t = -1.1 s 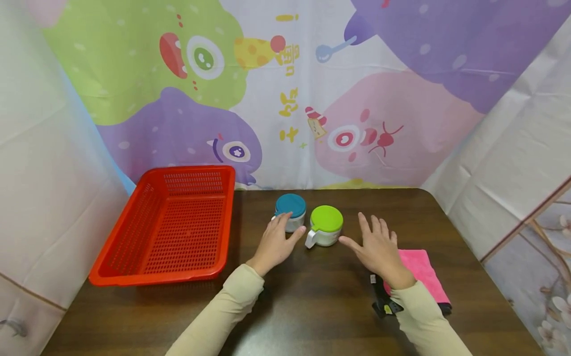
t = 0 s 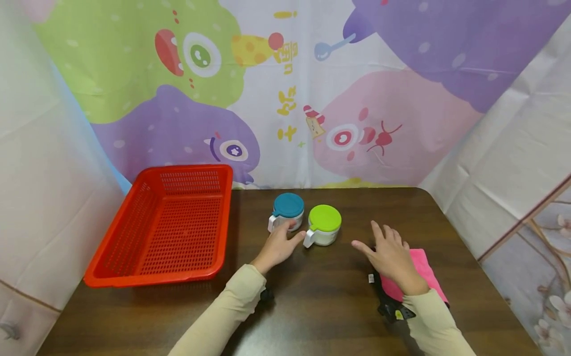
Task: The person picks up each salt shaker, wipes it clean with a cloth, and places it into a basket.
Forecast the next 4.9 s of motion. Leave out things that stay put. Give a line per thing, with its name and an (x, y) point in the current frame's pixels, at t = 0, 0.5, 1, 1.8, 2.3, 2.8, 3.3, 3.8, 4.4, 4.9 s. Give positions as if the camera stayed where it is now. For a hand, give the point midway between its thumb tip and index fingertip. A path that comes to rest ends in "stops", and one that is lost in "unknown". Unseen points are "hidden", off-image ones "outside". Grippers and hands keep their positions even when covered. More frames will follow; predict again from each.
pink cloth with black edge: (423, 272) (423, 272) (423, 272) (423, 272) (423, 272) (423, 272) (423, 272) (423, 272) (394, 270) (395, 267)
left hand: (297, 224) (299, 226) (302, 227) (306, 229) stops
right hand: (357, 229) (363, 236) (369, 241) (386, 250) (389, 261) (387, 263) stops

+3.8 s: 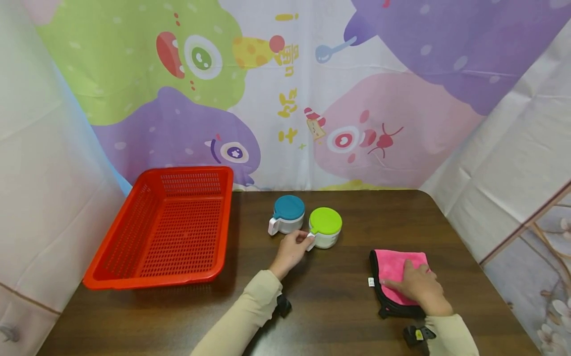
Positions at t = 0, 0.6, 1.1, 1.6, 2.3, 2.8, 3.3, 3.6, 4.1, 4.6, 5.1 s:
pink cloth with black edge: (399, 277) (397, 277) (397, 277) (397, 277) (396, 273) (397, 272) (399, 270) (396, 268) (395, 267) (394, 264) (394, 262)
right hand: (387, 268) (386, 268) (386, 269) (386, 268) (389, 264) (391, 261) (392, 259) (391, 256) (388, 254) (388, 251) (388, 247)

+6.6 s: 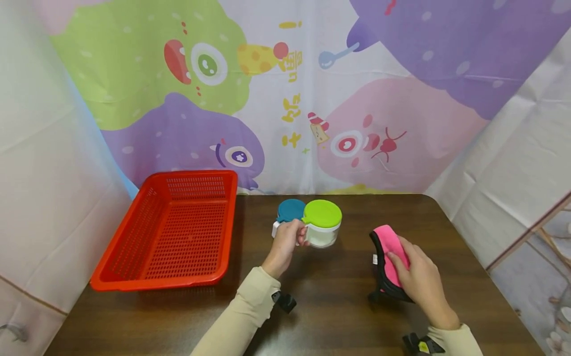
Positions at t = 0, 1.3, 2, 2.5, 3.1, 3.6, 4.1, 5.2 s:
pink cloth with black edge: (391, 259) (369, 255) (358, 256) (352, 248) (342, 250) (337, 249) (331, 249) (332, 249)
right hand: (385, 243) (362, 234) (351, 233) (342, 231) (332, 234) (325, 239) (320, 246) (321, 242)

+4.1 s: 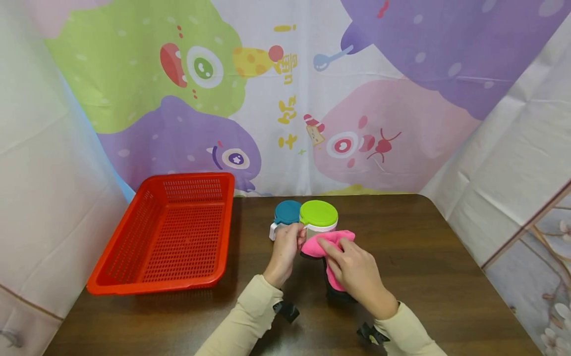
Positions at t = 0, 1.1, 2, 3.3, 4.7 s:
pink cloth with black edge: (328, 249) (329, 249) (335, 262) (329, 258) (336, 260)

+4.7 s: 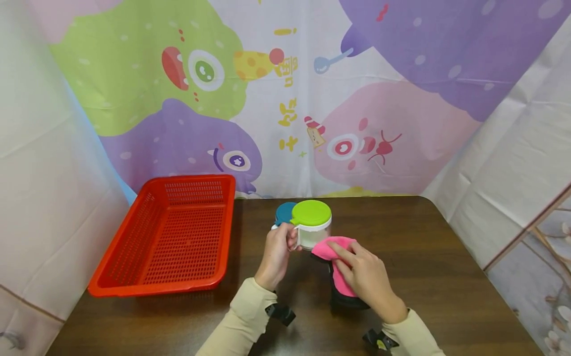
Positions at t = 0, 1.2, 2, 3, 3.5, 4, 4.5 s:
right hand: (327, 249) (332, 238) (328, 239) (323, 249) (328, 247) (334, 233) (332, 235)

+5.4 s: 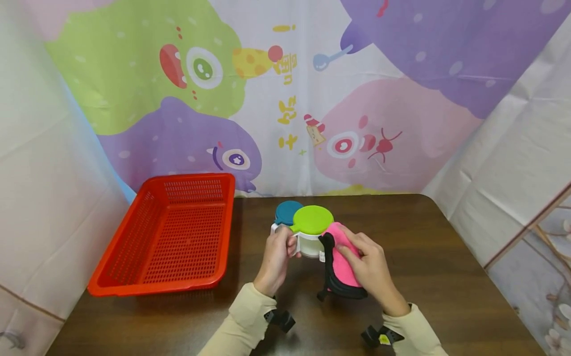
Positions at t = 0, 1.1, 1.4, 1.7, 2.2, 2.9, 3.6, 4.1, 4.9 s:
salt shaker with green lid: (311, 230) (311, 237) (311, 238) (311, 241) (311, 245) (309, 241) (312, 239) stops
pink cloth with black edge: (342, 260) (348, 263) (348, 263) (351, 264) (352, 265) (349, 262) (349, 264) (349, 264) (345, 268)

